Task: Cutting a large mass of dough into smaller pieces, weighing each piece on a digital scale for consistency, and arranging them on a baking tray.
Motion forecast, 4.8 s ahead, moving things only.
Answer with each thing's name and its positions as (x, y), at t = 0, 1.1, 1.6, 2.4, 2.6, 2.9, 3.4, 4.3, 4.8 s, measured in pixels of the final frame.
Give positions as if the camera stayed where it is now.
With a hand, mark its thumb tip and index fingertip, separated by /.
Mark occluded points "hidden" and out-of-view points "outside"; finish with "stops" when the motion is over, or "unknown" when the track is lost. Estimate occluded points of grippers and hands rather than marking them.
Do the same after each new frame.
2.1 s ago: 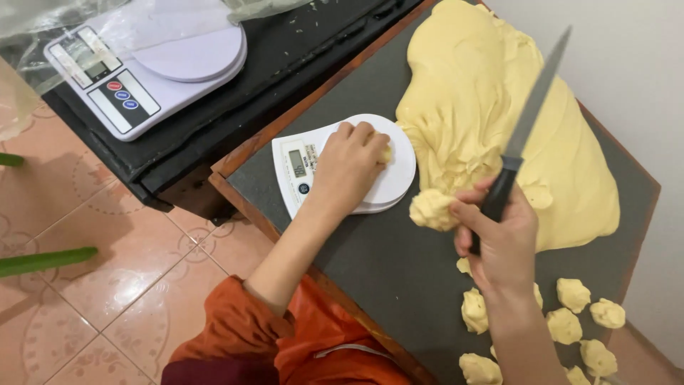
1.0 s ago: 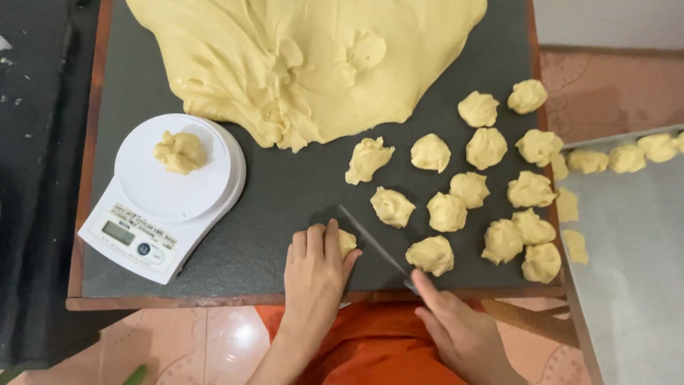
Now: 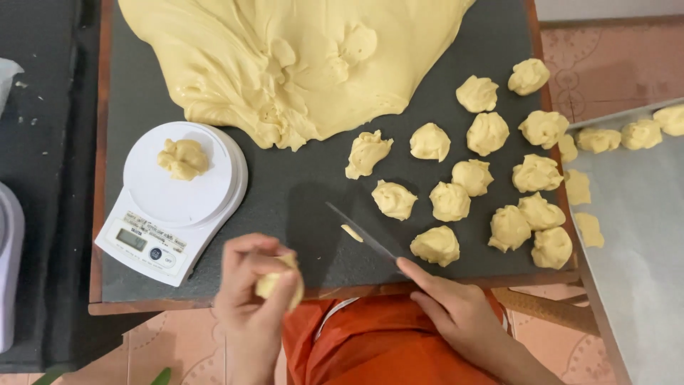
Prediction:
black-handled kitchen knife: (376, 246) (513, 196) (462, 122) (301, 115) (298, 78) (189, 77) (177, 114) (331, 253) (474, 242)
small yellow dough piece: (279, 283) (382, 259) stops
small yellow dough piece: (183, 158) (183, 158) (183, 158) (183, 158) (183, 158) (163, 139) (283, 229) (235, 258) (342, 195)
small yellow dough piece: hidden hidden (347, 51) (344, 188) (326, 148) (267, 151) (176, 157) stops
left hand: (278, 284)/(284, 261) (323, 86)/(325, 52) (340, 65)/(332, 43) (291, 210)/(284, 174) (221, 178)/(195, 164) (164, 158)/(136, 140) (279, 247)/(250, 209) (240, 306)/(228, 274) (367, 209)/(366, 191)
right hand: (417, 295)/(405, 257) (497, 257)/(529, 213) (469, 182)/(473, 132) (328, 174)/(311, 155) (314, 166)/(310, 139) (221, 147)/(216, 126) (242, 170)/(206, 109) (378, 298)/(357, 263) (471, 292)/(498, 250)

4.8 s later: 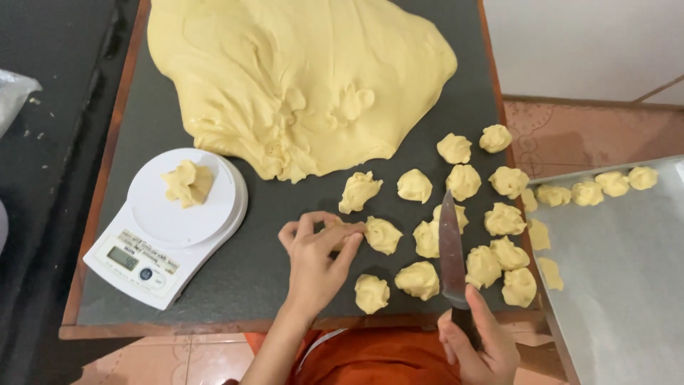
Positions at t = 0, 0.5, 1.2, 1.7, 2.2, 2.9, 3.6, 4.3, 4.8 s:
black-handled kitchen knife: (453, 278) (451, 234) (393, 128) (375, 129) (344, 173) (295, 272) (305, 291) (370, 252) (382, 254)
small yellow dough piece: (187, 183) (187, 183) (187, 183) (187, 183) (187, 183) (187, 183) (187, 183) (192, 159) (282, 257)
small yellow dough piece: hidden hidden (342, 99) (283, 137) (317, 244) (280, 258) (90, 327) (145, 226) (171, 180)
left hand: (360, 241)/(361, 225) (345, 151)/(342, 127) (342, 107)/(342, 98) (275, 184)/(216, 95) (319, 278)/(283, 237) (272, 279)/(261, 255) (3, 295)/(52, 281) (193, 165)/(182, 155) (299, 260)/(278, 245)
right hand: (450, 326)/(474, 285) (443, 291)/(455, 244) (402, 172)/(409, 129) (383, 193)/(375, 150) (350, 234)/(344, 223) (338, 327)/(319, 291) (346, 332)/(335, 304) (387, 303)/(386, 263) (395, 306)/(398, 264)

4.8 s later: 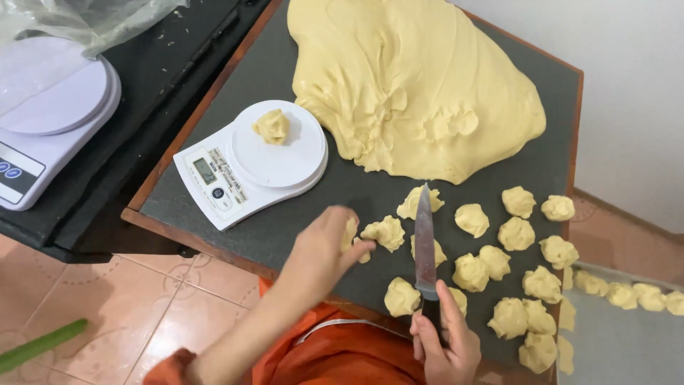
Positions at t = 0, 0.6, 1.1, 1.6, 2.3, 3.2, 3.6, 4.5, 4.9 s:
black-handled kitchen knife: (426, 267) (345, 261) (342, 264) (398, 287) (418, 277) (502, 275) (496, 260) (501, 279) (554, 273)
small yellow dough piece: (348, 230) (332, 248) (260, 259) (335, 259) (324, 253) stops
tiny dough scrap: (363, 253) (363, 253) (363, 253) (363, 253) (408, 252) hidden hidden hidden hidden
left hand: (366, 238)/(350, 217) (337, 259)/(332, 251) (283, 248)/(286, 243) (359, 258)/(355, 221) (374, 271)/(376, 253) (420, 120)/(401, 97) (339, 155)/(323, 106) (470, 178)/(487, 162) (472, 115)/(478, 112)
right hand: (421, 319)/(438, 282) (385, 329)/(370, 292) (379, 326)/(367, 285) (422, 344)/(411, 301) (424, 339)/(435, 297) (468, 315)/(492, 278) (469, 310)/(500, 278) (480, 331)/(511, 302) (526, 327)/(564, 300)

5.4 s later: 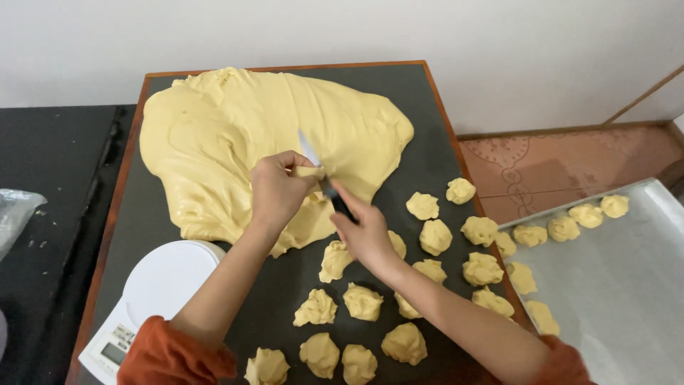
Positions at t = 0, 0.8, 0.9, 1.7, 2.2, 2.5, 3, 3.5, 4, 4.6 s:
black-handled kitchen knife: (323, 180) (476, 214) (476, 211) (326, 161) (330, 214) (341, 216) (352, 216) (317, 196) (352, 222) (392, 232)
small yellow dough piece: (308, 172) (196, 264) (180, 277) (180, 277) (180, 277) (180, 277) (180, 277) (180, 277) (180, 277) (186, 270)
small yellow dough piece: hidden hidden hidden (311, 178) (300, 204) (290, 217) (343, 287) (207, 366) (241, 308) hidden
left hand: (313, 176)/(309, 165) (235, 238)/(249, 211) (312, 199)/(325, 177) (306, 190)/(314, 176) (295, 216)/(302, 201) (296, 243)/(290, 229) (315, 331)/(304, 316) (209, 321)/(192, 286) (240, 312)/(238, 286) (190, 281)/(169, 274)
right hand: (333, 228)/(330, 194) (474, 262)/(489, 219) (475, 265)/(491, 220) (341, 203)/(342, 170) (346, 245)/(337, 208) (378, 255)/(365, 221) (399, 256)/(374, 238) (341, 273)/(335, 257) (357, 285)/(355, 271) (387, 297)/(386, 284)

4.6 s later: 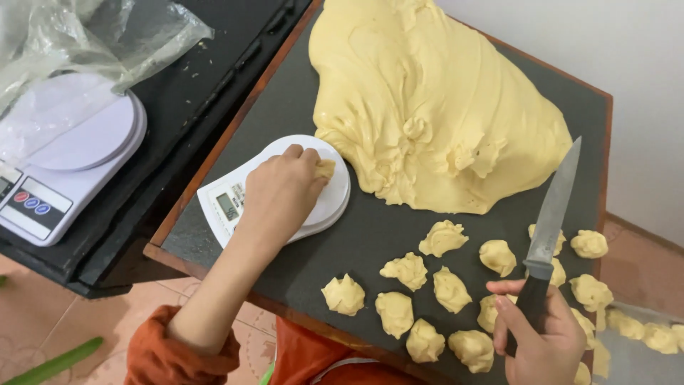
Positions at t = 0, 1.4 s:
black-handled kitchen knife: (545, 244) (319, 304)
small yellow dough piece: (323, 169) (287, 296)
left hand: (328, 181)/(314, 164) (286, 304)/(287, 295)
right hand: (500, 300)/(504, 287) (355, 367)/(345, 324)

